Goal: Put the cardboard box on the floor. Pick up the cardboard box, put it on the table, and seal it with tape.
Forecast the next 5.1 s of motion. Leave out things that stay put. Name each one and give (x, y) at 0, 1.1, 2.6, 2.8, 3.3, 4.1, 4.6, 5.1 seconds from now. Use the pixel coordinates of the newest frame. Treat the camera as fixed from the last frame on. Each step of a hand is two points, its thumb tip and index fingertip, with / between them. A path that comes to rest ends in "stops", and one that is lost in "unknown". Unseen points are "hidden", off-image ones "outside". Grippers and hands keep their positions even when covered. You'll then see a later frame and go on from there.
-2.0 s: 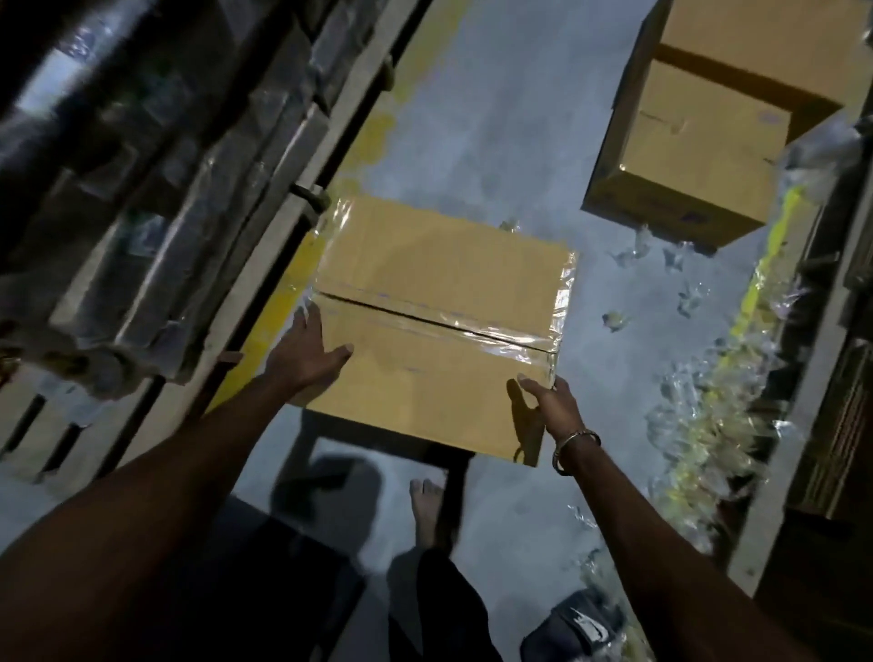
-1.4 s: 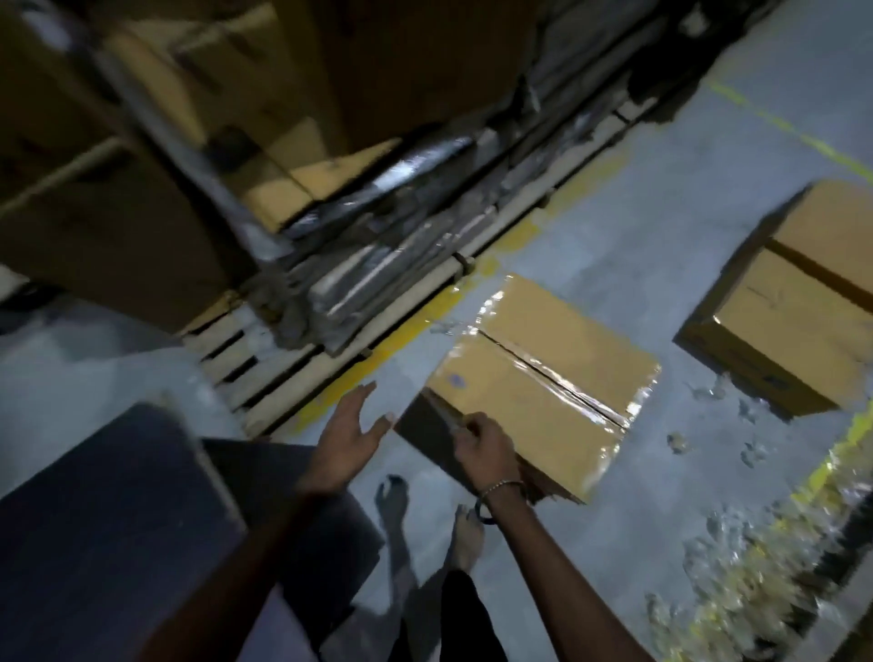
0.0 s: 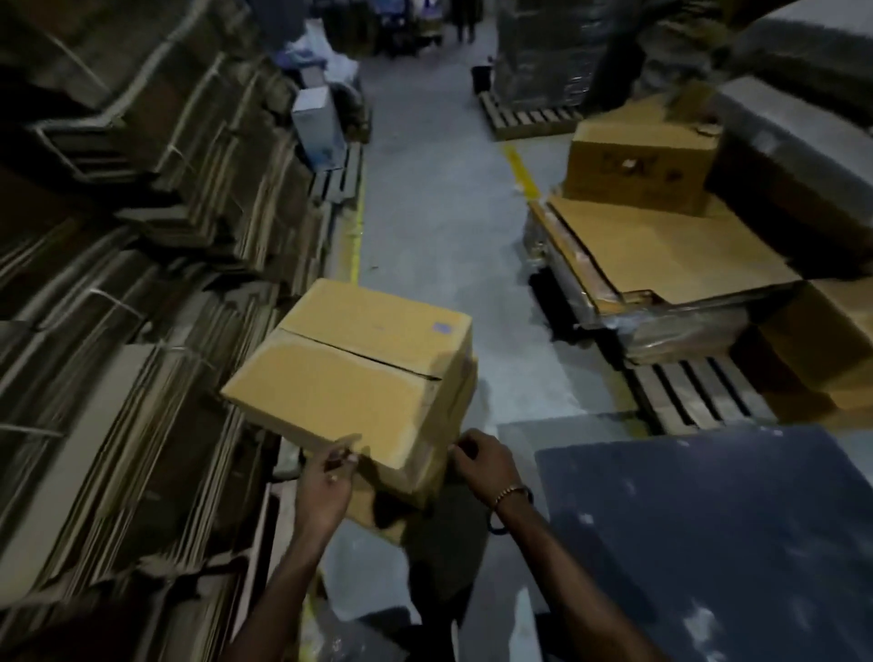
cardboard box with barcode: (357, 382) (447, 322) outside outside outside outside stops
blue tape dispenser: hidden hidden outside outside outside outside (822, 659) (831, 626)
left hand: (356, 459)/(357, 445) (387, 282)/(356, 285) outside outside outside (804, 638)/(816, 660) (779, 586)/(784, 594) (727, 522)/(739, 527)
right hand: (452, 451)/(455, 459) (526, 322)/(548, 326) outside outside outside outside outside (847, 630)/(855, 655)

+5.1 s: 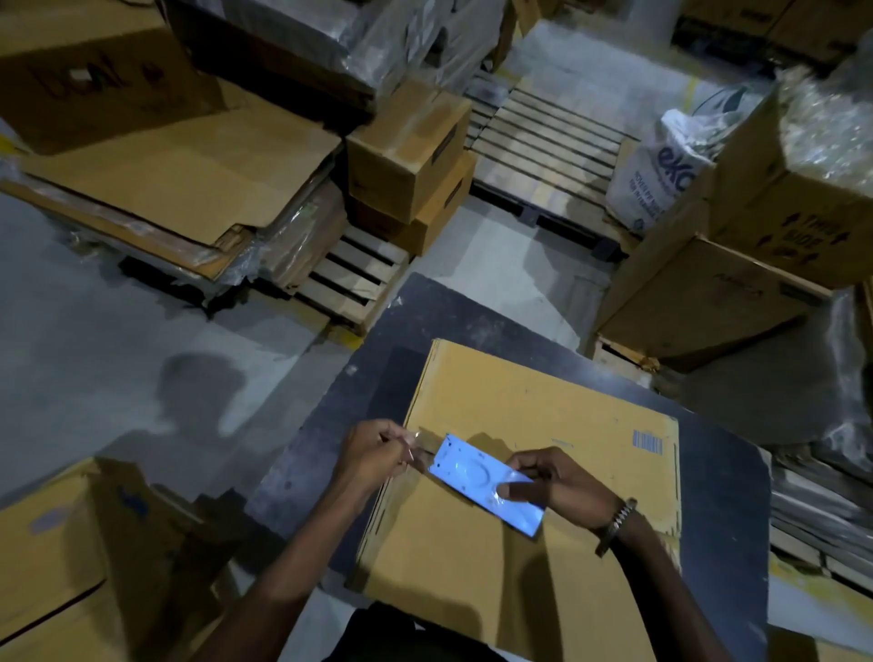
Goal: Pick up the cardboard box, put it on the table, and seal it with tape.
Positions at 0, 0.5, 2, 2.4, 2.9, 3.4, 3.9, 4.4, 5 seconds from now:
cardboard box with barcode: (532, 498) (532, 498) (539, 501) (539, 511) (532, 507) (524, 502) (521, 495) (516, 490) (526, 492)
blue tape dispenser: (487, 486) (494, 467) (491, 473) (602, 506) (619, 519) (655, 530) (712, 551) (749, 573) (717, 573)
left hand: (405, 446)/(412, 447) (368, 422)/(379, 425) (409, 432)/(411, 451) (416, 427)/(411, 462) (510, 485)/(480, 442) (608, 557)/(569, 489) (716, 606)/(644, 509) (681, 577)/(641, 507) (681, 577)/(645, 506)
right hand: (494, 482)/(506, 491) (504, 457)/(506, 465) (484, 470)/(529, 480) (594, 497)/(637, 505) (621, 516)/(639, 523) (647, 527)/(681, 543) (708, 551)/(723, 560) (755, 571)/(764, 587) (715, 567)/(736, 589)

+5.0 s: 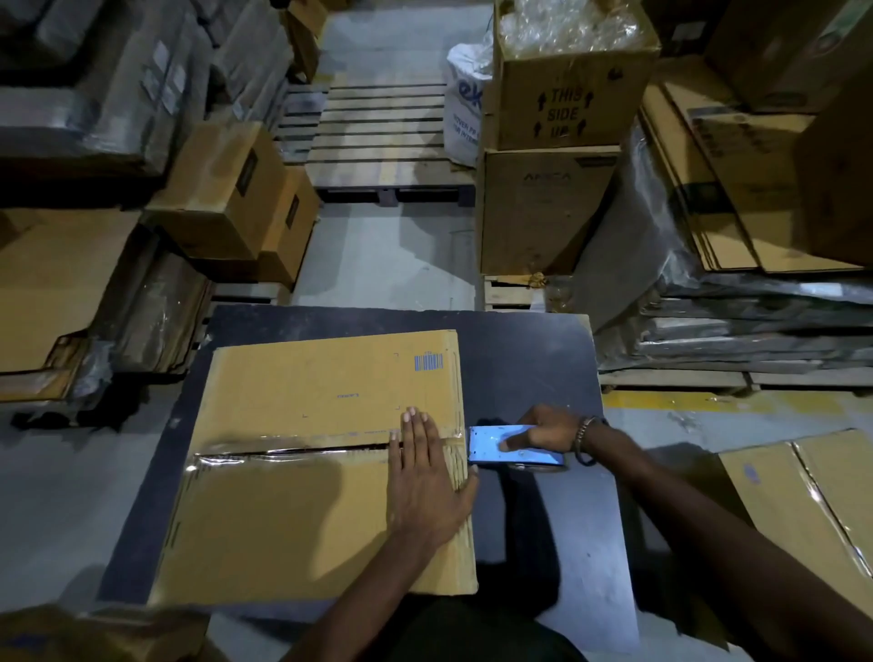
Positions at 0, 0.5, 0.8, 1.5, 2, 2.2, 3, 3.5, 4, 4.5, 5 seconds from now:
cardboard box with barcode: (325, 457) (323, 460) (323, 459) (326, 459) (325, 459) (329, 457) (306, 491) (312, 480) (325, 475) stops
blue tape dispenser: (514, 446) (519, 469) (562, 454) (570, 468) (570, 468) (570, 468) (570, 468) (565, 463) (522, 450) (484, 439) (457, 423)
left hand: (469, 465)/(423, 419) (469, 466)/(423, 418) (469, 467)/(421, 418) (452, 476)/(445, 439) (453, 491)/(450, 439) (372, 464)/(352, 426) (434, 463)/(436, 416) (447, 465)/(445, 420) (470, 392)/(476, 373) (457, 396)/(467, 406) (441, 380)/(447, 389)
right hand: (499, 443)/(529, 452) (503, 454)/(515, 467) (555, 447)/(576, 467) (460, 428)/(461, 412) (454, 420)/(463, 407) (456, 428)/(465, 415) (446, 416)/(448, 433) (542, 482)/(567, 478) (521, 477)/(534, 459) (480, 460)/(493, 454) (449, 427)/(449, 429)

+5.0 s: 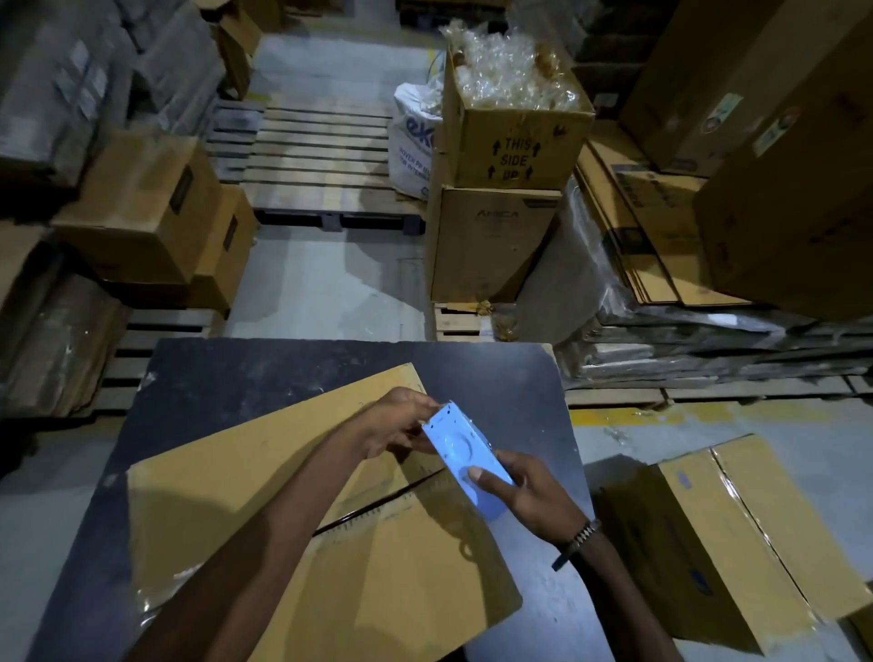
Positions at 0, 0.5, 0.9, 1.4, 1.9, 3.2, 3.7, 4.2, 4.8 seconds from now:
cardboard box with barcode: (327, 532) (327, 532) (327, 532) (329, 523) (328, 523) (309, 532) (306, 517) (304, 479) (312, 476)
blue tape dispenser: (467, 459) (459, 436) (450, 411) (442, 412) (445, 415) (511, 580) (505, 586) (496, 525) (545, 633)
left hand: (443, 415)/(448, 424) (399, 329)/(415, 371) (419, 346)/(411, 357) (408, 360)/(386, 370) (421, 359)/(411, 361) (460, 434)/(452, 394) (483, 501)/(464, 447) (473, 444)/(456, 398) (474, 444)/(456, 397)
right hand: (471, 465)/(465, 466) (456, 438)/(451, 439) (449, 408)/(444, 414) (432, 403)/(434, 419) (427, 392)/(445, 431) (506, 550)/(517, 599) (508, 561)/(521, 603) (496, 499)/(505, 535) (547, 604)/(541, 630)

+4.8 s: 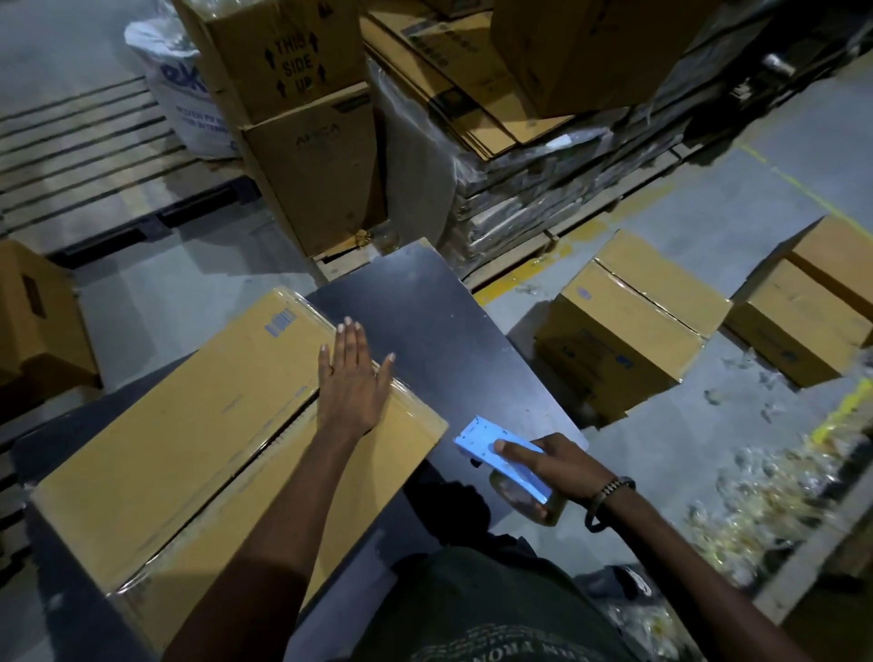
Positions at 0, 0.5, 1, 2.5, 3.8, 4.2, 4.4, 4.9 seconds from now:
cardboard box with barcode: (243, 471) (245, 467) (247, 465) (247, 467) (247, 477) (259, 457) stops
blue tape dispenser: (507, 464) (483, 467) (484, 471) (498, 408) stops
left hand: (387, 359)/(353, 328) (386, 358)/(353, 328) (386, 358)/(355, 330) (405, 412)/(383, 380) (321, 395)/(289, 375) stops
right hand: (498, 443)/(507, 465) (475, 452)/(487, 476) (480, 449)/(483, 467) (435, 435)/(437, 439) (371, 376)/(398, 399) (328, 346)/(345, 347) (309, 321)/(325, 308) (275, 311)/(292, 282)

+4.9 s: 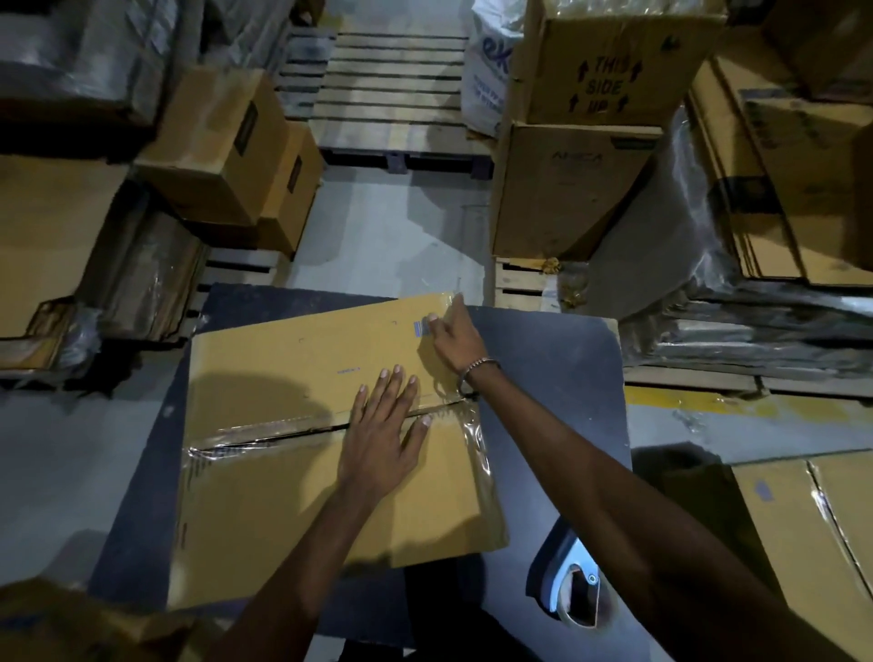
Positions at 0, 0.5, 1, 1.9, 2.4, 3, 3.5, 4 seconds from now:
cardboard box with barcode: (338, 440) (338, 442) (329, 443) (377, 445) (370, 449) (341, 462) stops
blue tape dispenser: (573, 580) (573, 580) (573, 580) (569, 577) (581, 578) (354, 543) (207, 498) (193, 448)
left hand: (423, 419)/(409, 378) (423, 418)/(409, 378) (421, 420)/(408, 379) (440, 509)/(447, 464) (437, 517)/(445, 470) (363, 458)/(390, 465) (235, 415)/(241, 412) (225, 366)/(224, 363)
right hand: (433, 316)/(464, 296) (432, 303)/(445, 298) (445, 408)/(469, 389) (578, 572)/(577, 600) (558, 584)/(568, 596) (377, 554)/(402, 559) (227, 502)/(230, 509) (211, 440)/(231, 448)

